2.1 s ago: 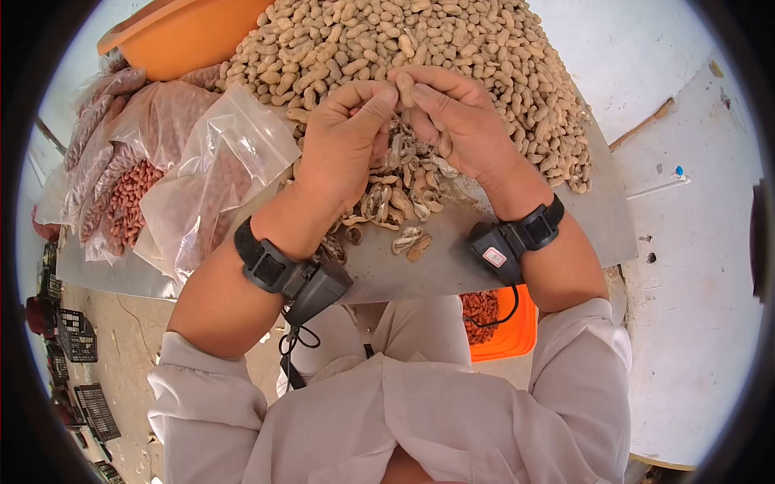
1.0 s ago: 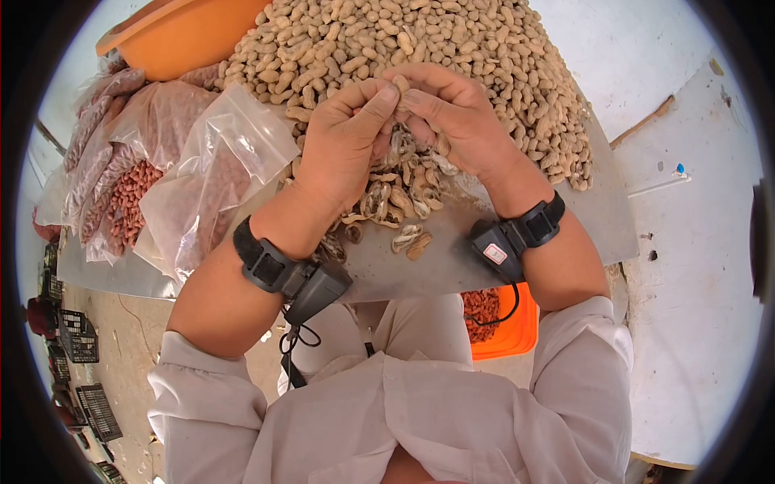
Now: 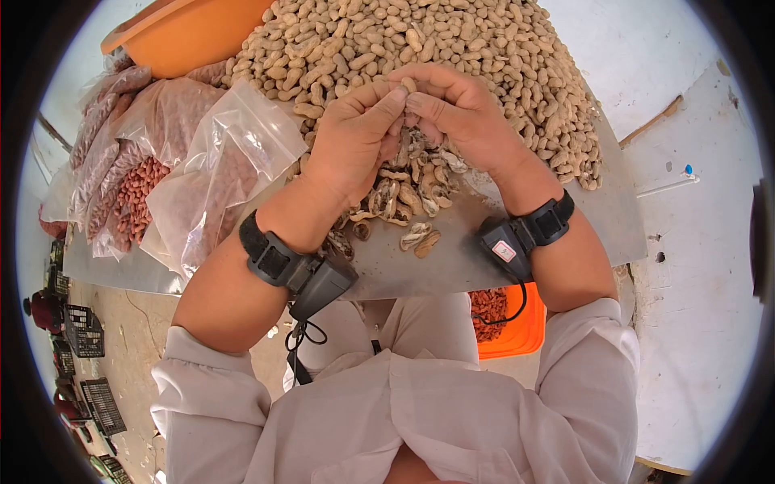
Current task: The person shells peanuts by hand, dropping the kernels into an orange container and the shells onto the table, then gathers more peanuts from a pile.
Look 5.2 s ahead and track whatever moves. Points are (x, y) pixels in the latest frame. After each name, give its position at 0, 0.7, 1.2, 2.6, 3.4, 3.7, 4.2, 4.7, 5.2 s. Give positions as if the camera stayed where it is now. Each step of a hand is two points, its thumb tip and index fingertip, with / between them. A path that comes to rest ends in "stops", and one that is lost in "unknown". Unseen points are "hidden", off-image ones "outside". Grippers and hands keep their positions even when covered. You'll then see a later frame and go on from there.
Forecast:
peanut pod: (408, 88) (407, 85) (399, 84) (390, 80) (403, 89) (403, 89) (403, 90) (408, 88) (423, 81)
left hand: (398, 90)/(411, 103) (401, 87)/(414, 102) (389, 81)/(401, 83) (396, 84)/(402, 90) (397, 88)/(406, 97) (395, 83)/(405, 95) (393, 86)/(404, 93) (386, 81)/(401, 91) (401, 87)/(415, 109)
right hand: (408, 100)/(392, 82) (415, 93)/(393, 73) (425, 79)/(417, 65) (409, 94)/(405, 71) (405, 107)/(386, 77) (400, 106)/(395, 79) (400, 108)/(398, 84) (410, 98)/(406, 82) (431, 87)/(422, 70)

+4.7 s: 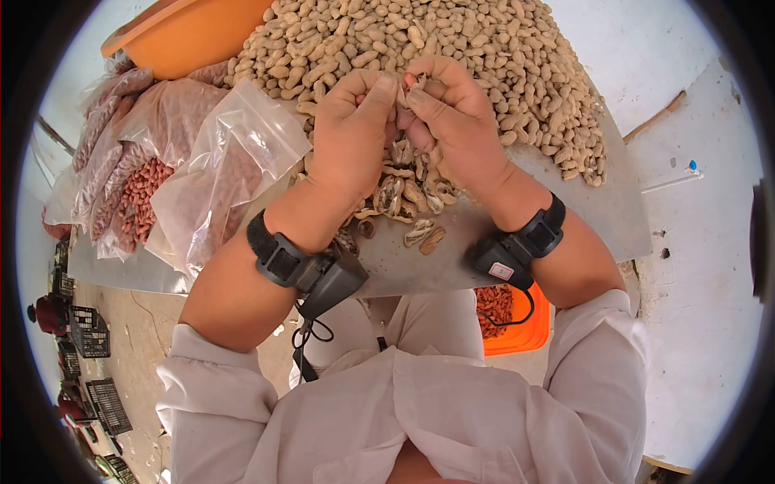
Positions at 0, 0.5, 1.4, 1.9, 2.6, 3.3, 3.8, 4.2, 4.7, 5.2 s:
peanut pod: (411, 85) (426, 78) (410, 83) hidden hidden hidden hidden hidden hidden hidden
peanut pod: hidden hidden hidden hidden hidden hidden (442, 95) (426, 79) (404, 72) (408, 69)
peanut pod: hidden hidden hidden hidden hidden hidden (456, 123) (456, 128) (450, 138) (445, 129)
handful of red peanut kernels: hidden hidden (358, 105) (326, 89) (326, 88) (353, 96) (357, 97) (361, 97) (366, 97) (369, 97)
left hand: (388, 78)/(403, 89) (404, 84)/(418, 106) (353, 63)/(369, 81) (312, 54)/(334, 66) (310, 54)/(330, 65) (343, 61)/(364, 79) (386, 77)/(399, 88) (413, 98)/(420, 91) (404, 87)/(410, 73) (398, 82)/(416, 75)
right hand: (412, 95)/(408, 79) (433, 84)/(424, 67) (420, 96)/(406, 73) (403, 101)/(391, 98) (396, 118)/(393, 115) (395, 81)/(389, 75) (448, 96)/(425, 77) (427, 75)/(408, 40) (411, 77)/(395, 54) (415, 73)/(402, 55)

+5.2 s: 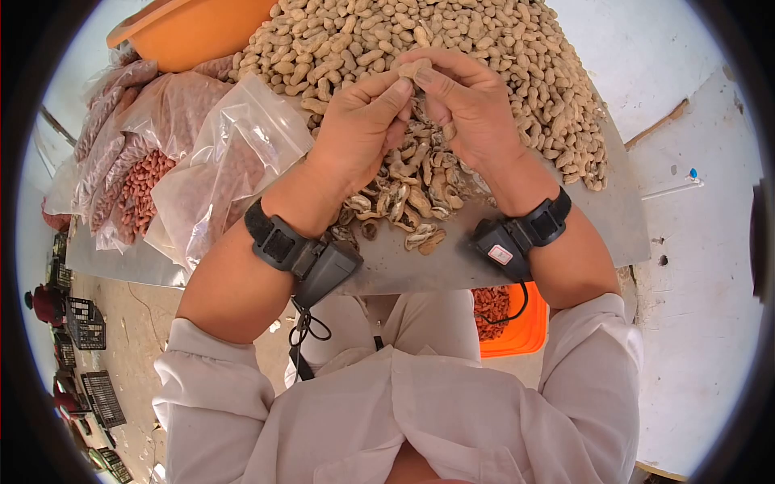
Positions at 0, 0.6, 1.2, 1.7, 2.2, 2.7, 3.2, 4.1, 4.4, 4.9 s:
peanut pod: (414, 69) (419, 72) (405, 73) (407, 82) (420, 67) (397, 88) (405, 79) hidden hidden hidden
peanut pod: (449, 129) hidden hidden hidden (447, 136) hidden hidden (411, 80) (409, 69) (401, 76)
handful of red peanut kernels: (375, 96) (378, 97) hidden hidden hidden (384, 112) (367, 109) (376, 93) (364, 86) (368, 87)
left hand: (404, 81)/(422, 75) (414, 84)/(420, 67) (401, 76)/(415, 73) (396, 73)/(409, 83) (369, 65)/(383, 66) (376, 74)/(388, 102) (366, 64)/(376, 85) (409, 88)/(412, 81) (398, 75)/(406, 68) (404, 77)/(412, 82)
right hand: (421, 73)/(409, 54) (420, 75)/(402, 74) (414, 82)/(400, 65) (407, 96)/(389, 63) (422, 76)/(406, 60) (406, 101)/(387, 67) (413, 88)/(404, 65) (418, 77)/(407, 80) (425, 73)/(412, 60) (418, 80)/(406, 67)

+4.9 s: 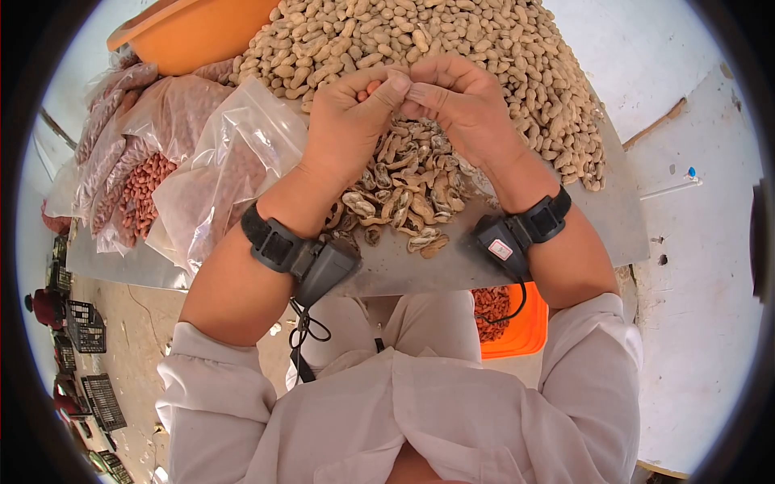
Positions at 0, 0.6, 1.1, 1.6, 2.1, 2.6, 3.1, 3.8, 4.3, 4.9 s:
handful of red peanut kernels: (368, 91) (377, 98) (366, 88) (381, 107) (373, 110) (352, 70) (462, 261) (463, 195) (338, 93) hidden
clear zip bag: (230, 169) (230, 169) (230, 169) (230, 169) (230, 169) (230, 169) (230, 169) (227, 165) (223, 167) (221, 187)
left hand: (403, 80)/(411, 85) (408, 96)/(406, 109) (392, 74)/(403, 82) (376, 73)/(400, 82) (373, 75)/(393, 85) (343, 34)/(365, 36) (479, 262)/(473, 249) (293, 111)/(280, 106) (224, 149)/(226, 137) (216, 134)/(215, 118)
right hand: (418, 83)/(405, 71) (401, 104)/(392, 82) (408, 96)/(397, 74) (417, 94)/(406, 65) (430, 81)/(423, 50) (463, 56)/(440, 49) (475, 231)/(451, 215) (501, 164)/(457, 157) (378, 48)/(320, 62) (250, 144)/(256, 122)

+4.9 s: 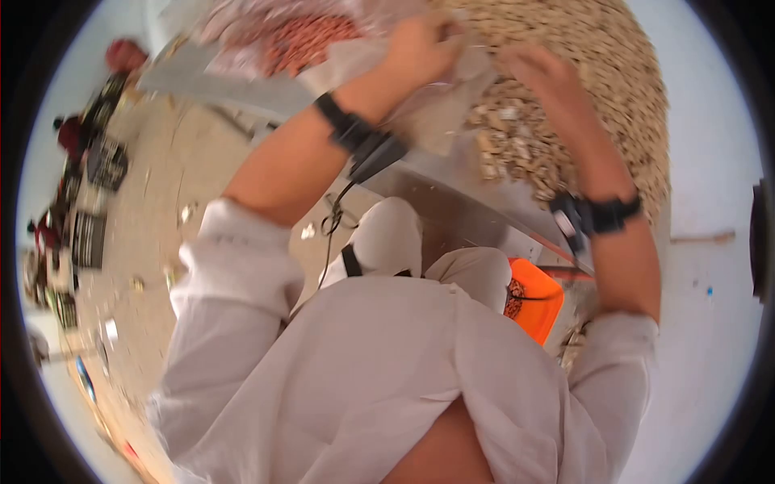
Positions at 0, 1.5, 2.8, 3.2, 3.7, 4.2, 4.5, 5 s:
clear zip bag: (406, 75) (428, 68) (425, 72) (426, 70) (435, 73) (430, 75) (425, 70) (423, 73)
handful of empty peanut shells: (518, 136) (542, 150) (558, 155) (666, 220) (614, 340) (579, 330) hidden hidden
left hand: (457, 39)/(455, 28) (498, 160)/(511, 106) (475, 77)/(477, 51) (473, 76)/(476, 52) (474, 75)/(479, 51) (475, 76)/(477, 53) (475, 75)/(475, 51) (472, 73)/(468, 55)
right hand: (511, 68)/(507, 56) (558, 211)/(588, 149) (560, 162)/(559, 142) (659, 214)/(671, 199) (610, 334)/(616, 331) (569, 327)/(575, 323) (581, 330)/(589, 325) (567, 241)/(603, 173)

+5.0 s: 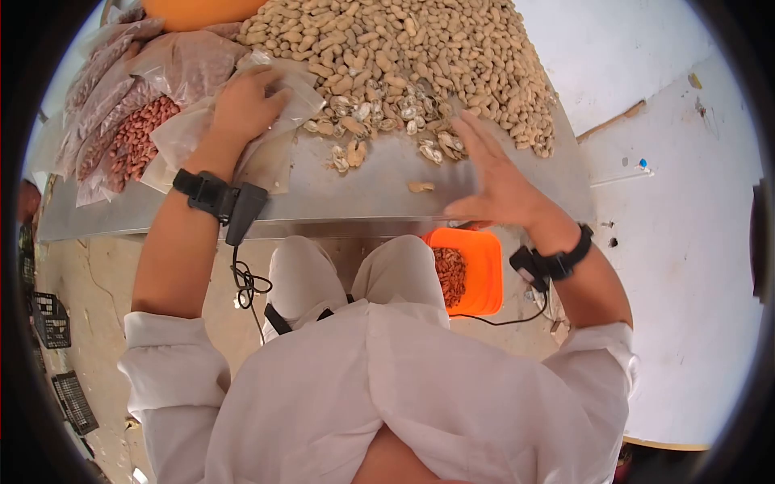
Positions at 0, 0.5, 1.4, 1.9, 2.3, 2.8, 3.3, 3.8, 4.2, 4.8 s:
clear zip bag: (240, 119) (238, 115) (238, 115) (240, 113) (255, 111) (251, 113) (249, 110) (242, 113) (241, 115) (238, 119)
handful of empty peanut shells: (390, 114) (365, 124) (393, 120) (459, 103) (566, 160) (540, 267) hidden hidden hidden hidden
peanut shell scraps: hidden hidden hidden (428, 147) (428, 147) (428, 147) (428, 147) (428, 147) (427, 130) (419, 128)
right hand: (450, 209)/(458, 121) (363, 158)/(357, 90) (397, 126)/(394, 109) (465, 102)/(464, 89) (576, 173)/(574, 167) (540, 265)/(543, 261) (575, 239)/(575, 230) (423, 110)/(417, 87) (431, 143)/(428, 95) (340, 212)/(311, 149)

